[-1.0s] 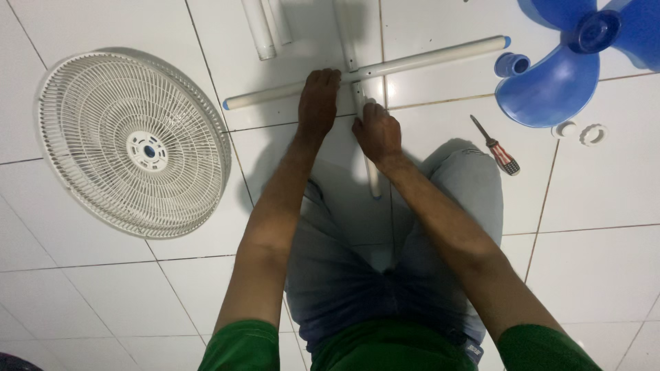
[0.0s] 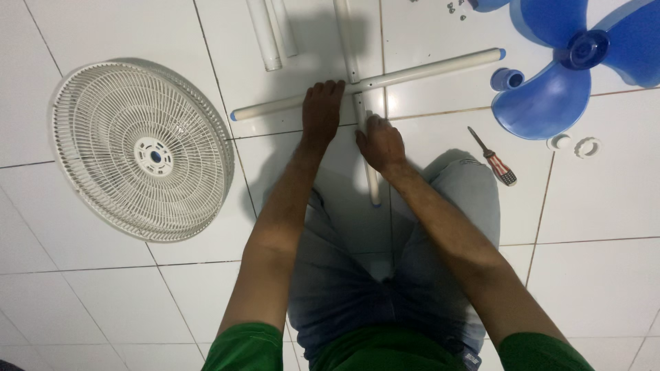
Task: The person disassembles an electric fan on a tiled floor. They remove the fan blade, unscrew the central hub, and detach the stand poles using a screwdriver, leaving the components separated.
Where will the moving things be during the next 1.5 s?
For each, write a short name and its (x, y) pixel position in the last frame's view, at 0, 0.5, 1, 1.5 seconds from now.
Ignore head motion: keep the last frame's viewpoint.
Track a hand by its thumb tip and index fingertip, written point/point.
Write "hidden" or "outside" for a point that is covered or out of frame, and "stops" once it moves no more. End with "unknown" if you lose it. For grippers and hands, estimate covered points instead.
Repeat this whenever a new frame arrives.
right hand: (358, 134)/(371, 128) (383, 120)/(399, 109) (357, 153)/(373, 141) (359, 153)/(373, 144)

